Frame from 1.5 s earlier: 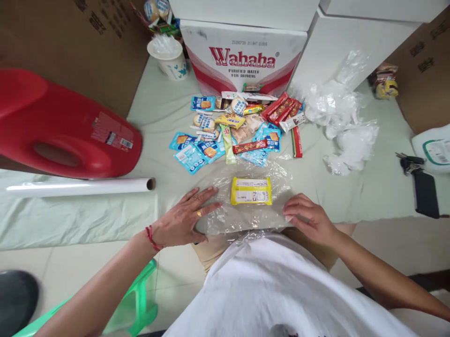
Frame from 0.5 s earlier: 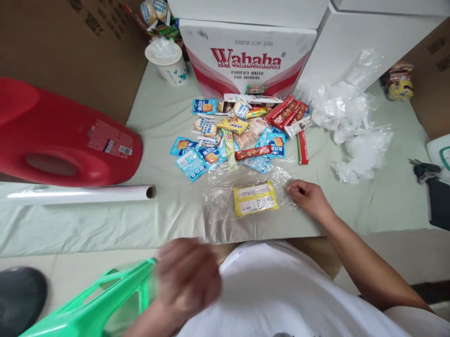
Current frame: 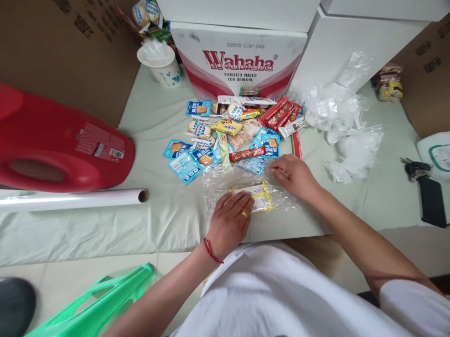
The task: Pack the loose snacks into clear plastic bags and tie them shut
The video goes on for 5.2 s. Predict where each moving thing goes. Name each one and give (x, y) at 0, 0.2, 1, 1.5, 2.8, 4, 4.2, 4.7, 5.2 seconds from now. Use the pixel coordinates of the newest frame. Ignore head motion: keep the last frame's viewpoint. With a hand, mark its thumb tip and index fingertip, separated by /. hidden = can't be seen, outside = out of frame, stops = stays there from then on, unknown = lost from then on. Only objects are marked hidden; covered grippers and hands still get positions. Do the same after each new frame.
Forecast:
yellow snack packet: (253, 198) (253, 198) (253, 199) (252, 204) (242, 202) (253, 201) stops
clear cling film sheet: (250, 192) (248, 190) (248, 195) (242, 196) (249, 198) (273, 201) (275, 206) (272, 205) (261, 201)
left hand: (248, 213)/(260, 200) (249, 212)/(260, 199) (248, 212)/(258, 202) (238, 209)/(254, 197) (217, 197)/(214, 182) (252, 209)/(256, 196) (247, 206)/(250, 203) (253, 210)/(258, 194) (253, 211)/(260, 199)
right hand: (272, 169)/(269, 171) (243, 164)/(238, 160) (240, 179)/(235, 166) (245, 194)/(235, 193) (248, 214)/(233, 208) (278, 195)/(271, 173) (301, 207)/(300, 215) (281, 199)/(278, 186) (266, 199)/(274, 204)

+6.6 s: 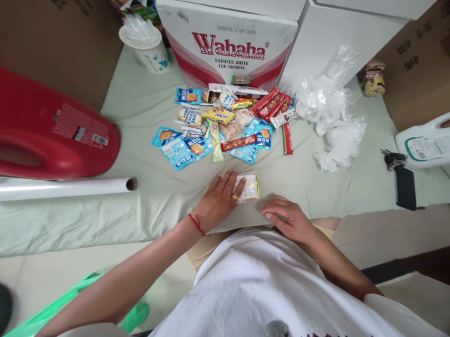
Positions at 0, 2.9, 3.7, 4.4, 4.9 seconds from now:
yellow snack packet: (244, 187) (369, 74) stops
white paper cup with blue print: (146, 49) (146, 49) (142, 41) (307, 164) (384, 60)
balled wad of clear plastic: (139, 31) (139, 31) (137, 29) (303, 171) (360, 57)
left hand: (238, 198)/(244, 180) (188, 185)/(192, 181) (150, 54)/(150, 58) (297, 181)/(301, 189) (275, 156)/(279, 156)
right hand: (267, 216)/(259, 216) (305, 144)/(301, 144) (282, 171)/(277, 167) (338, 176)/(295, 162) (381, 61)/(395, 47)

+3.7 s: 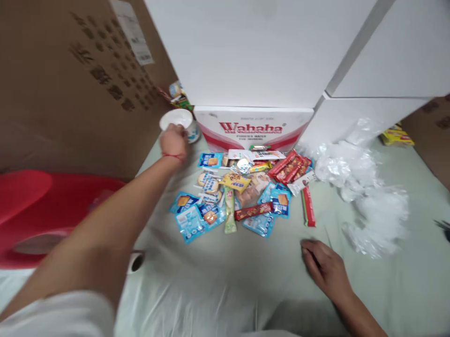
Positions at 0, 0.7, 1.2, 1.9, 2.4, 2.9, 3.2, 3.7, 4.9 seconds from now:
white paper cup with blue print: (180, 125) (338, 279) (417, 154) (389, 105) (434, 171) (309, 245) (358, 274) outside (415, 119)
balled wad of clear plastic: (178, 118) (335, 277) (393, 158) (311, 180) (280, 189) stops
left hand: (184, 135)/(184, 136) (338, 333)/outside (297, 236)/(301, 235) (296, 238)/(299, 245) (299, 236)/(296, 222) (294, 235)/(295, 238) (303, 244)/(308, 242) (295, 242)/(302, 237) (177, 158)/(185, 154)
right hand: (305, 253)/(299, 247) (395, 302)/(323, 248) (422, 159)/(431, 137) (378, 106)/(398, 88) outside/(436, 159) (352, 273)/(346, 246) outside/(377, 336) outside (322, 303)/(318, 287)

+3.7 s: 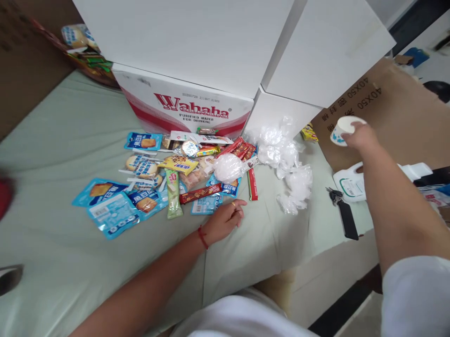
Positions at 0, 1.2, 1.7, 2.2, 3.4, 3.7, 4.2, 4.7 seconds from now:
white paper cup with blue print: (347, 131) (320, 121) stops
translucent pink plastic bowl: (91, 66) (91, 66) (82, 53) (71, 91) (90, 159) (197, 127) (191, 112) (290, 128)
bunch of assorted wrapped snacks: (86, 47) (86, 47) (78, 38) (66, 72) (87, 133) (198, 135) (208, 150) (208, 150)
left hand: (241, 214)/(247, 210) (87, 132)/(103, 130) (125, 82)/(121, 74) (108, 118)/(109, 115) (103, 190)/(94, 192) (154, 144)/(129, 136) (139, 144)/(150, 151) (193, 167)/(207, 166)
right hand: (334, 129)/(342, 126) (261, 257)/(259, 247) unknown

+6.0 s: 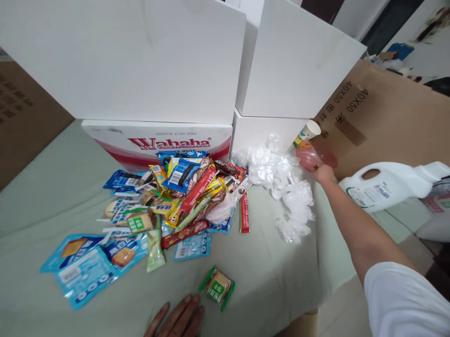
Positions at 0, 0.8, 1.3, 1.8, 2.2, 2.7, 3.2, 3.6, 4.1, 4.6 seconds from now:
translucent pink plastic bowl: (314, 156) (307, 149) stops
green cracker packet: (217, 287) (217, 287) (205, 235) (196, 265) stops
crinkled clear plastic bag: (290, 229) (290, 229) (289, 226) (240, 257) (233, 265) (234, 262) (236, 269) (238, 254) (236, 254) (232, 272)
clump of clear plastic bags: (298, 206) (298, 206) (298, 206) (298, 206) (284, 207) (288, 204) stops
right hand: (313, 169)/(314, 168) (310, 168)/(309, 167) (295, 242)/(286, 236) (243, 280)/(249, 268) (263, 246)/(275, 224) (283, 200)/(285, 188) (240, 269)/(236, 260) (236, 267)/(242, 263) (252, 268)/(259, 265) (245, 293)/(251, 285)

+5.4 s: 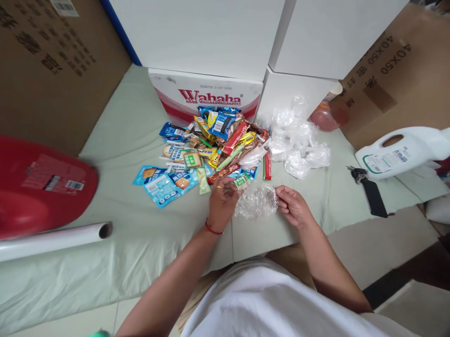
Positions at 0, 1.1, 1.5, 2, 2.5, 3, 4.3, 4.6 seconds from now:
crinkled clear plastic bag: (256, 202) (262, 197) (264, 200) (265, 206) (265, 212) (266, 209) (266, 209) (260, 215)
left hand: (244, 191)/(239, 187) (260, 199)/(258, 198) (262, 213)/(270, 214) (271, 233)/(275, 231) (269, 242)/(273, 240) (262, 209)/(258, 213) (242, 206)/(237, 209) (233, 203)/(226, 208)
right hand: (276, 190)/(279, 195) (277, 199)/(274, 200) (274, 196)/(276, 203) (278, 198)/(279, 204) (274, 193)/(273, 199) (271, 197)/(269, 198) (285, 198)/(284, 199) (281, 203)/(281, 201)

